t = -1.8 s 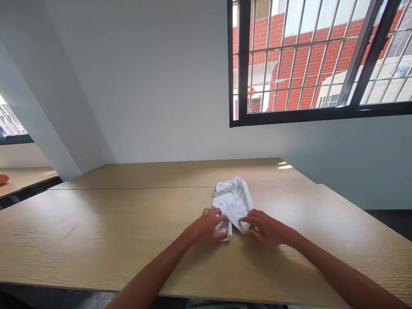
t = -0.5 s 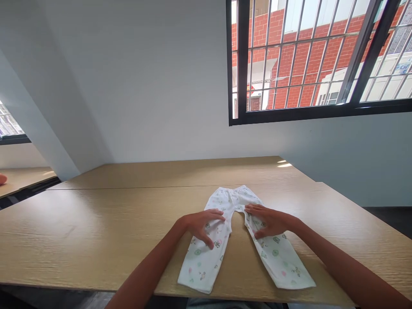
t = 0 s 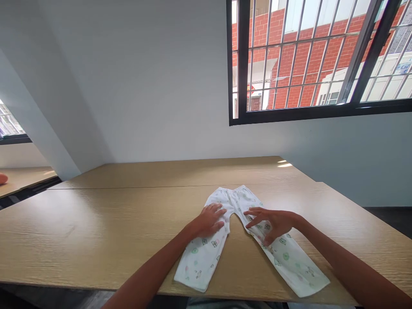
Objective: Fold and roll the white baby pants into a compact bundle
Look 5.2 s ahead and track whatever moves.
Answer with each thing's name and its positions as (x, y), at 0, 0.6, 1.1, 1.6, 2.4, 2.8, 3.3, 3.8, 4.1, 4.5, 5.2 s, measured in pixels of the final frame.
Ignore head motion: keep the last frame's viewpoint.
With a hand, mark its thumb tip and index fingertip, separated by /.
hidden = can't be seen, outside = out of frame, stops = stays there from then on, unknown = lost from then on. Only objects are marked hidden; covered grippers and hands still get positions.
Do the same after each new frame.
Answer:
white patterned baby pants: (234, 209) (236, 213) (234, 211) (235, 210) (236, 210) (240, 220) (222, 227) (223, 219) (225, 220) (222, 228) (222, 227)
left hand: (224, 223)/(227, 211) (227, 240)/(231, 217) (223, 228)/(227, 212) (226, 230)/(229, 214) (251, 265)/(262, 242) (238, 243)/(246, 230) (220, 221)/(225, 212) (212, 219)/(221, 210) (210, 223)/(221, 212) (206, 246)/(217, 206) (211, 224)/(213, 213)
right hand: (269, 249)/(248, 227) (265, 245)/(246, 220) (255, 234)/(243, 213) (251, 228)/(243, 212) (251, 219)/(245, 208) (251, 214)/(253, 215) (251, 228)/(258, 231) (247, 224)/(246, 228) (251, 214)/(247, 211) (255, 212)/(249, 205) (258, 212)/(254, 205)

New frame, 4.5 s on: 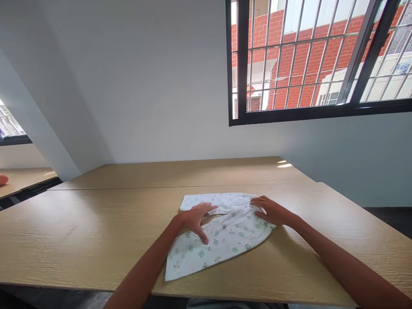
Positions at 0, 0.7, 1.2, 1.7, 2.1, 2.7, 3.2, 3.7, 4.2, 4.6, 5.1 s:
white patterned baby pants: (222, 228) (222, 228) (222, 226) (229, 211) (229, 211) (237, 207) (234, 204) (238, 202) (239, 197) stops
left hand: (206, 247)/(217, 207) (211, 225)/(213, 213) (211, 216)/(210, 218) (208, 198)/(208, 201) (209, 196)/(205, 202) (208, 207)/(204, 213) (202, 202)/(201, 196) (202, 203)/(195, 205) (198, 194)/(190, 197) (198, 196)/(189, 197) (194, 187)/(190, 185)
right hand: (255, 212)/(249, 206) (258, 212)/(254, 205) (256, 202)/(253, 200) (258, 195)/(255, 194) (262, 189)/(257, 191) (271, 181)/(266, 184) (272, 179)/(267, 182) (273, 179)/(269, 181) stops

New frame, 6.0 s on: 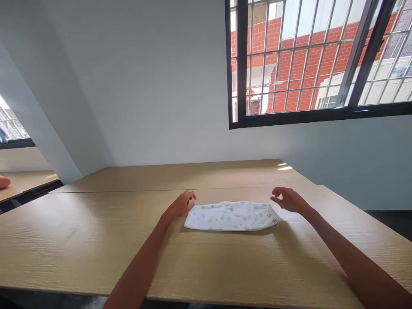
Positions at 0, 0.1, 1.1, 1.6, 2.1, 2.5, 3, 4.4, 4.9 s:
white patterned baby pants: (232, 216) (232, 216) (233, 218) (234, 221) (237, 221) (235, 238) (235, 243) stops
left hand: (194, 205)/(196, 202) (203, 208)/(205, 207) (226, 230)/(226, 212) (228, 235)/(227, 215) (229, 232)/(238, 229) (230, 238)/(233, 219) (231, 246)/(231, 212) (229, 243)/(229, 226) (230, 242)/(228, 228)
right hand: (271, 198)/(274, 198) (268, 198)/(270, 198) (250, 229)/(245, 214) (253, 234)/(246, 223) (256, 220)/(253, 214) (259, 257)/(257, 256) (246, 233)/(245, 235) (242, 235)/(239, 224) (242, 234)/(240, 226)

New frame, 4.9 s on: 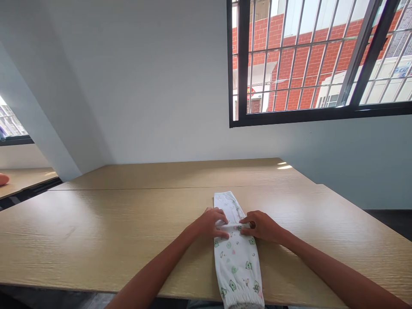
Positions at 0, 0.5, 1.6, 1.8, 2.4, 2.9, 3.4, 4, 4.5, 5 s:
left hand: (230, 240)/(228, 226) (229, 236)/(226, 233) (219, 233)/(217, 231) (220, 233)/(217, 230) (219, 233)/(217, 230) (223, 237)/(221, 230) (230, 235)/(228, 232) (230, 236)/(226, 232) (218, 235)/(215, 233) (216, 234)/(214, 233)
right hand: (241, 233)/(240, 224) (242, 231)/(245, 233) (248, 230)/(248, 229) (248, 230)/(248, 229) (249, 230)/(250, 229) (249, 233)/(247, 229) (244, 233)/(242, 231) (243, 231)/(243, 231) (248, 232)/(248, 230) (253, 231)/(252, 231)

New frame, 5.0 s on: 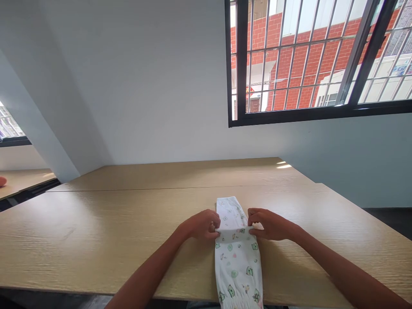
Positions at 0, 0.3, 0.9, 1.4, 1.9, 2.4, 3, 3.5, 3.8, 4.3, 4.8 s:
white patterned baby pants: (237, 245) (238, 251) (250, 285) (239, 234) (234, 210) (240, 242) (240, 240) (238, 232) (237, 232) (238, 237) (235, 237)
left hand: (215, 235)/(213, 233) (219, 235)/(219, 234) (221, 292)/(224, 286) unknown
right hand: (252, 231)/(252, 231) (253, 232)/(258, 231) outside/(298, 291) unknown

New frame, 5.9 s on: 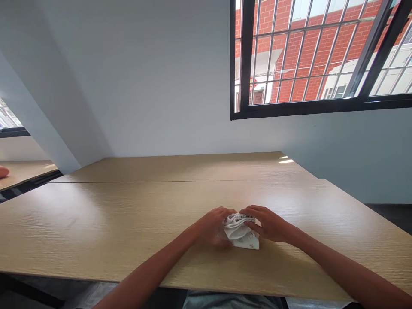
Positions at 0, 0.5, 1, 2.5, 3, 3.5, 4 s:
white patterned baby pants: (241, 231) (238, 233) (240, 236) (238, 239) (236, 243) (236, 236) (235, 236)
left hand: (232, 247)/(240, 216) (229, 224)/(229, 225) (225, 228)/(235, 225) (221, 228)/(230, 223) (223, 232)/(236, 222) (221, 234)/(237, 225) (224, 233)/(237, 234)
right hand: (247, 223)/(240, 217) (251, 236)/(239, 221) (249, 233)/(239, 221) (254, 243)/(238, 234) (252, 258)/(236, 239) (257, 239)/(236, 231) (261, 235)/(239, 224)

